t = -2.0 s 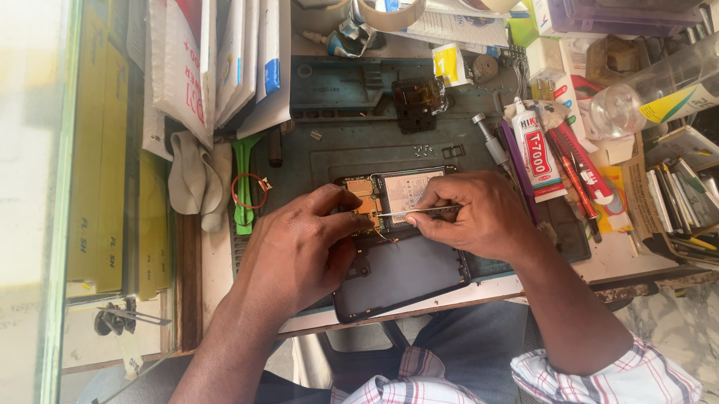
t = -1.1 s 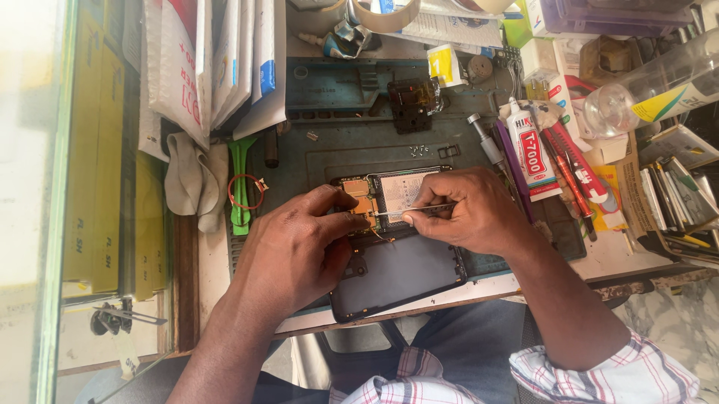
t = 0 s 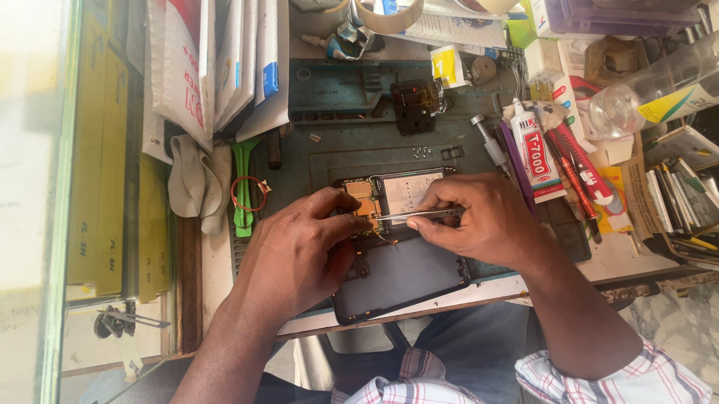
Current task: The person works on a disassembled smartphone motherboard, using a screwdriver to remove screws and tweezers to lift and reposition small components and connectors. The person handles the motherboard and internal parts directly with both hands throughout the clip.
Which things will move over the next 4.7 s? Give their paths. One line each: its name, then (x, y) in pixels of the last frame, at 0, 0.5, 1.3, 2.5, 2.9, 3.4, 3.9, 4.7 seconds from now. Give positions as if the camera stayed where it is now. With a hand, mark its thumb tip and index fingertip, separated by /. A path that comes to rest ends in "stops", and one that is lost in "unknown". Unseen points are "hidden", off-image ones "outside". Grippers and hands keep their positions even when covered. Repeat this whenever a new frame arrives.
metal tweezers: (421, 214) (410, 202) (402, 188) (406, 176) (399, 175) (393, 175) (393, 175) (365, 177)
phone motherboard with copper shielding: (362, 204) (362, 204) (362, 204) (362, 204) (362, 204) (362, 204) (362, 204) (346, 181)
left hand: (343, 248)/(357, 225) (337, 232)/(351, 212) (337, 214)/(353, 197) (343, 210)/(353, 193) (338, 206)/(351, 190) (334, 207)/(347, 189) (334, 204)/(344, 188) (340, 201)/(342, 184)
right hand: (415, 224)/(427, 211) (403, 211)/(412, 198) (395, 195)/(415, 188) (399, 183)/(402, 177) (391, 183)/(397, 174) (385, 183)/(390, 175) (384, 183)/(388, 176) (361, 183)/(357, 176)

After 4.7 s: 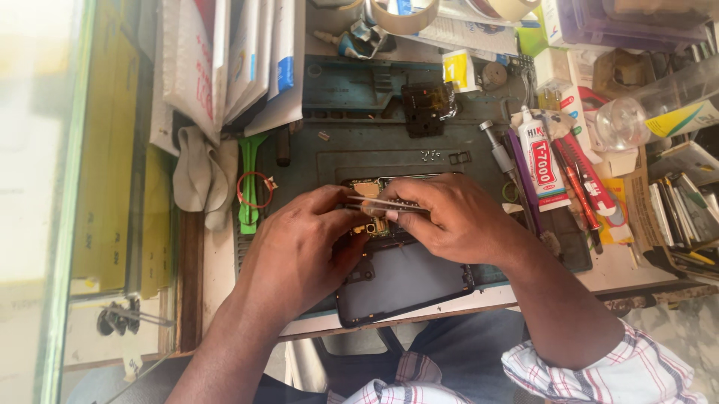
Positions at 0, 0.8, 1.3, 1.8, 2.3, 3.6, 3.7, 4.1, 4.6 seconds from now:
metal tweezers: (399, 206) (403, 188) (406, 182) (417, 167) (513, 99) (458, 148) (459, 147) (459, 144) (466, 141)
phone motherboard with copper shielding: (368, 209) (364, 206) (367, 203) (374, 201) (378, 195) (392, 190) (393, 189) (398, 187) (415, 190)
left hand: (360, 240)/(365, 216) (354, 236)/(362, 214) (359, 234)/(363, 213) (362, 232)/(366, 212) (368, 230)/(368, 211) (387, 230)/(376, 187) (389, 229)/(378, 186) (393, 228)/(382, 184) (403, 230)/(391, 184)
right hand: (392, 214)/(386, 203) (390, 202)/(383, 199) (387, 197)/(377, 198) (399, 183)/(385, 180) (534, 101)/(505, 53) (429, 175)/(425, 173) (429, 175)/(425, 174) (428, 174)/(424, 172) (435, 174)/(432, 170)

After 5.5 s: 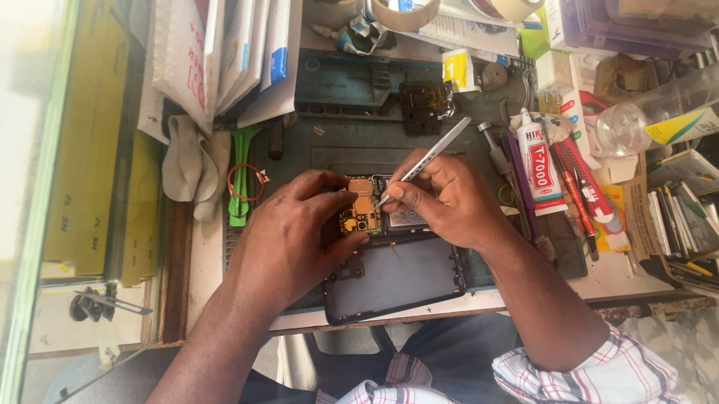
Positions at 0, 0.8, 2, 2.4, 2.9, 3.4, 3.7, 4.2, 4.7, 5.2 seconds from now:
metal tweezers: (424, 162) (421, 165) (470, 151) (489, 140) (494, 138) (480, 159) (466, 167) (462, 163) (484, 142) (487, 136)
phone motherboard with copper shielding: (361, 206) (362, 208) (414, 214) (435, 204) (433, 203) (422, 205) (409, 204) (406, 207) (423, 207) (421, 199)
left hand: (358, 237)/(350, 195) (361, 241)/(353, 198) (405, 214)/(404, 211) (426, 204)/(424, 204) (425, 215)/(417, 203) (405, 211)/(401, 203) (394, 212)/(391, 205) (398, 218)/(399, 205) (414, 213)/(408, 209) (415, 204)/(404, 196)
right hand: (395, 190)/(394, 187) (395, 193)/(391, 189) (442, 172)/(437, 170) (457, 163)/(452, 163) (463, 160)/(458, 157) (448, 188)/(446, 183) (436, 195)/(433, 190) (433, 189)/(430, 186) (446, 168)/(444, 165) (453, 161)/(450, 157)

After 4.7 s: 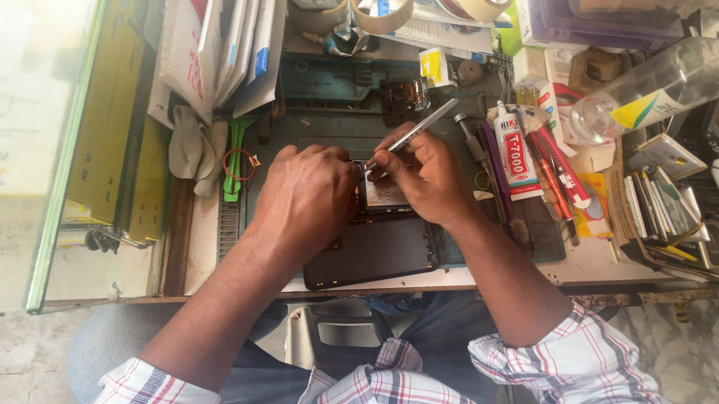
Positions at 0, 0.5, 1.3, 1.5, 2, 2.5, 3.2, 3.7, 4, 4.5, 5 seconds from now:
metal tweezers: (411, 135) (412, 128) (419, 128) (422, 130) (427, 132) (425, 134) (429, 138) stops
phone motherboard with copper shielding: (357, 191) (364, 184) (369, 189) hidden hidden hidden (378, 208) hidden hidden hidden (383, 209)
left hand: (349, 195)/(345, 192) (352, 189)/(344, 182) (350, 190)/(344, 190) (346, 188)/(343, 197) (350, 190)/(348, 195) (356, 204)/(352, 195) (352, 204)/(348, 205) (351, 202)/(353, 204) (359, 202)/(354, 203) (365, 213)/(355, 203) (362, 214)/(353, 203)
right hand: (379, 157)/(380, 155) (382, 150)/(383, 147) (388, 151)/(388, 149) (390, 151)/(391, 150) (394, 154)/(394, 152) (396, 155)/(394, 150) (398, 157)/(395, 154) stops

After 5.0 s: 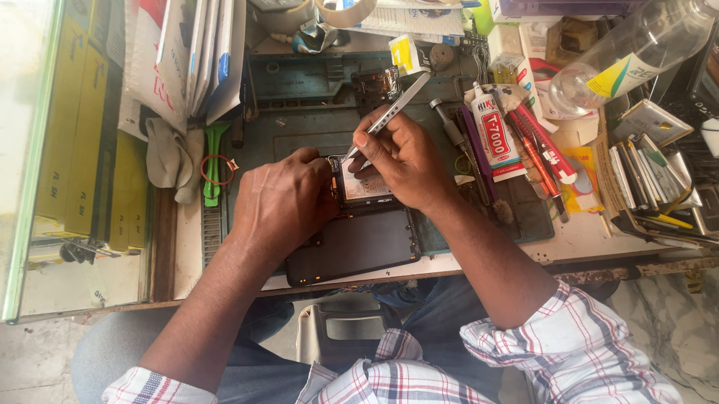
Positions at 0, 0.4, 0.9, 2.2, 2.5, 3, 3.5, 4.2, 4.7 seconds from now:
metal tweezers: (386, 117) (387, 115) (386, 113) (376, 103) (372, 115) (376, 113) (380, 101) (362, 119) (356, 124)
phone motherboard with copper shielding: (333, 184) (329, 184) (322, 181) (336, 162) stops
left hand: (330, 195)/(320, 185) (330, 205)/(318, 186) (312, 198)/(304, 185) (250, 158)/(241, 156) (245, 165)/(254, 141) (300, 176)/(293, 152) (305, 179)/(314, 163) (304, 177)/(315, 142) (306, 174)/(316, 142)
right hand: (360, 139)/(360, 135) (359, 138)/(360, 135) (359, 137)/(359, 134) (347, 121)/(349, 117) (342, 137)/(342, 129) (346, 137)/(347, 128) (350, 123)/(350, 115) (346, 118)/(351, 122) (335, 135)/(338, 118)

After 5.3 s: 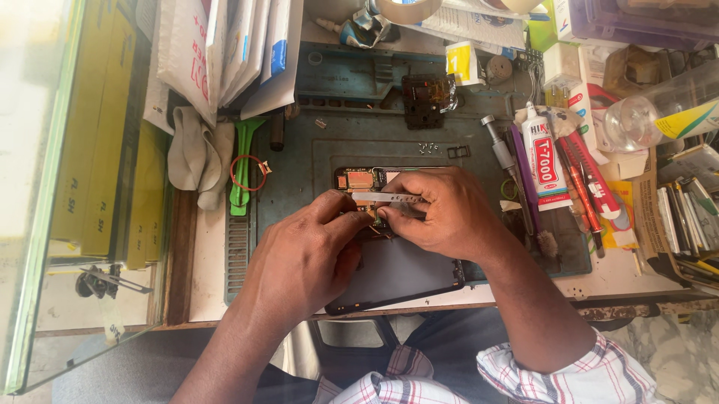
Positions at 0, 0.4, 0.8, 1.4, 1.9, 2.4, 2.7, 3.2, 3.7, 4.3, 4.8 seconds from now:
metal tweezers: (404, 199) (405, 197) (405, 198) (517, 181) (519, 225) (478, 252) (478, 252) (478, 252) hidden hidden hidden
thin scalpel blade: (117, 281) (117, 281) (117, 281) (117, 281) (117, 281) (117, 281) (117, 281) (136, 269) (359, 194) (348, 217) (347, 216)
left hand: (353, 251)/(368, 217) (353, 251)/(369, 218) (354, 251)/(370, 218) (345, 259)/(362, 229) (350, 272)/(363, 244) (330, 287)/(344, 267) (320, 291)/(331, 258) (308, 296)/(307, 263) (312, 288)/(324, 256) (319, 258)/(329, 229) (317, 259)/(331, 226)
right hand: (383, 212)/(388, 192) (382, 210)/(388, 190) (384, 208)/(389, 193) (510, 193)/(516, 173) (515, 232)/(528, 217) (450, 256)/(456, 245) outside/(138, 356) (105, 347)/(101, 328) (358, 206)/(350, 191) (359, 218)/(349, 208) (354, 218)/(347, 209)

